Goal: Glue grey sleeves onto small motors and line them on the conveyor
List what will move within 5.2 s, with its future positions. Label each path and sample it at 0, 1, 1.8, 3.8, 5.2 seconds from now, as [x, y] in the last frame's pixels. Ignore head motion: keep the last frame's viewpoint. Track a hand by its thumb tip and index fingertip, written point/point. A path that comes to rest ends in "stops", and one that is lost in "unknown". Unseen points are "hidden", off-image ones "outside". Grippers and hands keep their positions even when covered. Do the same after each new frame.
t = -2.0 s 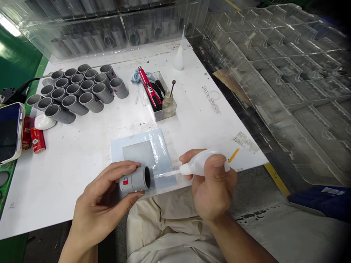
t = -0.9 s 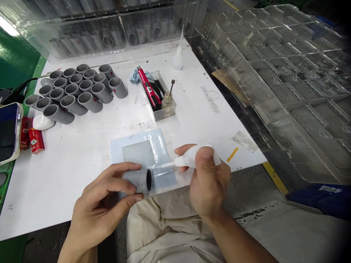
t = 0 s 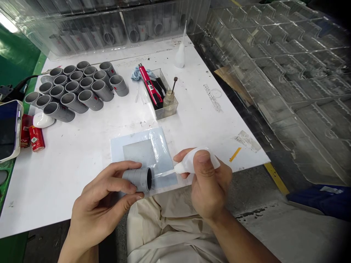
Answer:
grey sleeve with red label: [137, 180] [134, 180] [134, 181] [128, 173] [135, 176]
white glue bottle: [196, 161] [195, 160] [208, 158] [188, 87] [188, 87]
small motor with grey cap: hidden hidden hidden [212, 143] [153, 174]
left hand: [135, 188]/[135, 194] [135, 186]/[135, 179] [134, 187]/[135, 180] [129, 181]/[117, 158] [136, 186]/[132, 165]
right hand: [199, 150]/[177, 162] [195, 149]/[173, 161] [218, 145]/[186, 154] [222, 145]/[211, 137] [162, 179]/[153, 170]

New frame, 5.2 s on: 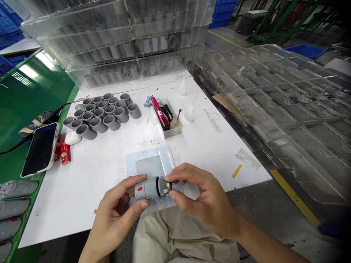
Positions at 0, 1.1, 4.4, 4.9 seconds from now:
grey sleeve with red label: [147, 188] [145, 186] [149, 179] [150, 185]
small motor with grey cap: [163, 186] [159, 185] [149, 178] [150, 183]
thin metal applicator rod: [179, 115] [179, 115] hidden [178, 107]
left hand: [148, 198]/[145, 179] [145, 193]/[142, 175] [147, 186]/[143, 170] [148, 188]/[148, 173]

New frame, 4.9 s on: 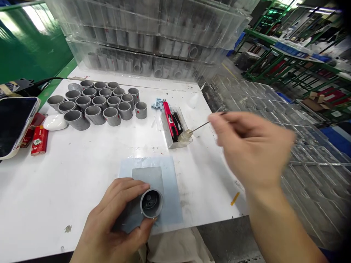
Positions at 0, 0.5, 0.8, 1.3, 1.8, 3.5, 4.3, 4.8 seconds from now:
grey sleeve with red label: [151, 204] [154, 208] [159, 210] [155, 211] [158, 206] hidden hidden hidden
small motor with grey cap: [151, 202] [154, 205] [160, 209] [159, 208] [158, 206] hidden hidden hidden
thin metal applicator rod: [206, 123] [176, 204] [172, 199] [171, 203] [241, 138] hidden hidden hidden
left hand: [147, 207]/[151, 189] [146, 210]/[157, 189] [148, 213]/[161, 191] [150, 212]/[161, 191] [148, 211]/[156, 190] unknown
right hand: [220, 115]/[218, 119] [174, 203]/[173, 203] [167, 199]/[166, 201] [165, 207]/[162, 202] [251, 134]/[246, 136] unknown

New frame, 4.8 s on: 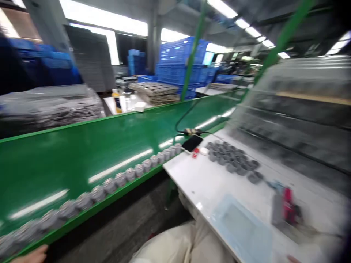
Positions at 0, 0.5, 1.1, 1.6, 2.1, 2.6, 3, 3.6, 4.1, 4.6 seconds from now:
white glue bottle: [349, 254] [349, 254] outside outside outside outside outside outside outside outside
grey sleeve with red label: [213, 156] [213, 156] [223, 208] [223, 218] [222, 226] [223, 228] stops

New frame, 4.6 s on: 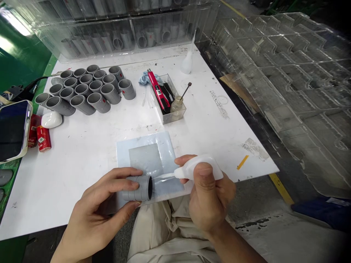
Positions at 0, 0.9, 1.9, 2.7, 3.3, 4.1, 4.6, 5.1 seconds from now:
white glue bottle: [200, 168] [227, 176] [198, 169] [200, 168] [199, 169] [207, 169] [202, 166] [201, 165]
grey sleeve with red label: [137, 188] [126, 178] [133, 183] [134, 186] [134, 185] [134, 185] [134, 186] [136, 188]
left hand: [131, 196]/[138, 189] [126, 189]/[125, 181] [136, 189]/[132, 173] [134, 193]/[134, 173] [135, 192]/[135, 172] [135, 196]/[134, 181] [133, 196]/[128, 197] [132, 198]/[127, 203]
right hand: [199, 162]/[178, 165] [243, 173]/[198, 169] [198, 164]/[176, 164] [202, 163]/[178, 163] [201, 163]/[178, 167] [218, 162]/[187, 168] [211, 160]/[181, 164] [206, 158]/[177, 162]

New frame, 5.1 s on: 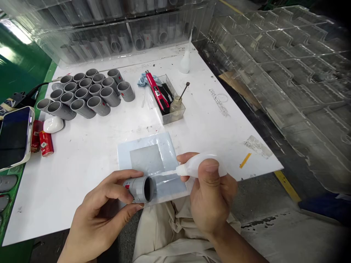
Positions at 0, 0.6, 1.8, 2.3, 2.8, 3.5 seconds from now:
white glue bottle: [202, 165] [200, 167] [203, 168] [201, 170] [205, 174] [199, 174]
left hand: [134, 200]/[129, 205] [133, 197]/[128, 206] [138, 200]/[138, 182] [136, 200]/[136, 182] [137, 198]/[134, 182] [132, 195]/[132, 188]
right hand: [206, 157]/[178, 163] [203, 159]/[179, 165] [212, 159]/[180, 164] [207, 165]/[182, 167] [211, 167]/[184, 173] [201, 167]/[178, 175]

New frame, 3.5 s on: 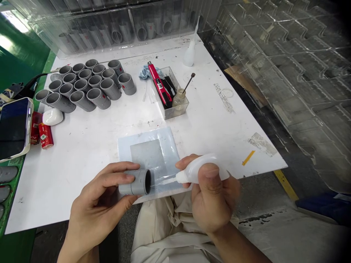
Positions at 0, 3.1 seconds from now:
white glue bottle: [202, 169] [194, 86]
grey sleeve with red label: [135, 183] [129, 169]
left hand: [132, 189]/[132, 182] [130, 180]/[121, 159]
right hand: [205, 163]/[180, 170] [220, 145]/[217, 135]

